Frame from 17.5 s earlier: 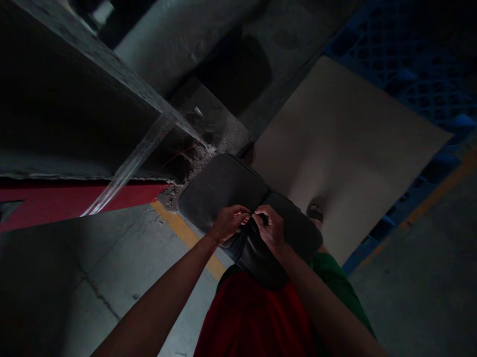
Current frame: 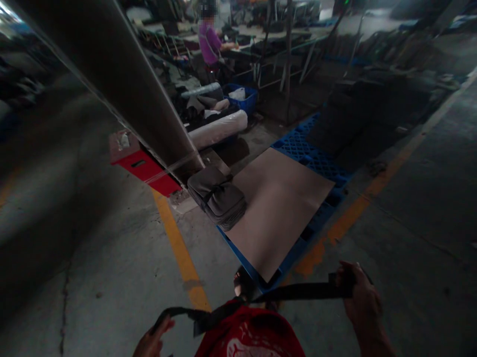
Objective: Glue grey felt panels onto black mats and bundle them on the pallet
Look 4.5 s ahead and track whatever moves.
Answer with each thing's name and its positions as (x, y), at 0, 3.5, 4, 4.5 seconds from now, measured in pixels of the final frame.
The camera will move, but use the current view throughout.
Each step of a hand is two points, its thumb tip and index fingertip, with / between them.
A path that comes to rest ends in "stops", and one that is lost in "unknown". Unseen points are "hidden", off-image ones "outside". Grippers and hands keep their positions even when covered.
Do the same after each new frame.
long black fabric strip: (265, 296) hidden (271, 216) (286, 187)

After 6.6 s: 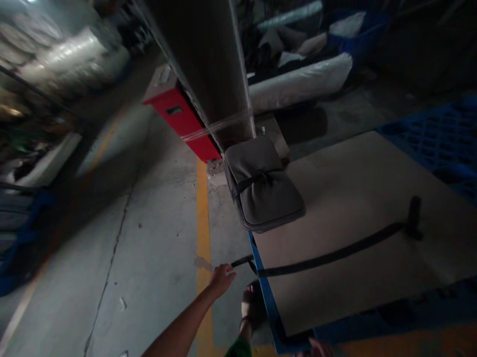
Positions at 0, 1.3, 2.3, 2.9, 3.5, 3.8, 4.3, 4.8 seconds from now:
long black fabric strip: (332, 258) (310, 249) stops
left hand: (235, 273)/(233, 271) (235, 191)/(231, 192) (231, 192)/(230, 192) (232, 194)/(230, 196) (234, 195)/(232, 196) (234, 193)/(231, 195) (231, 183)/(230, 191) (234, 183)/(233, 189)

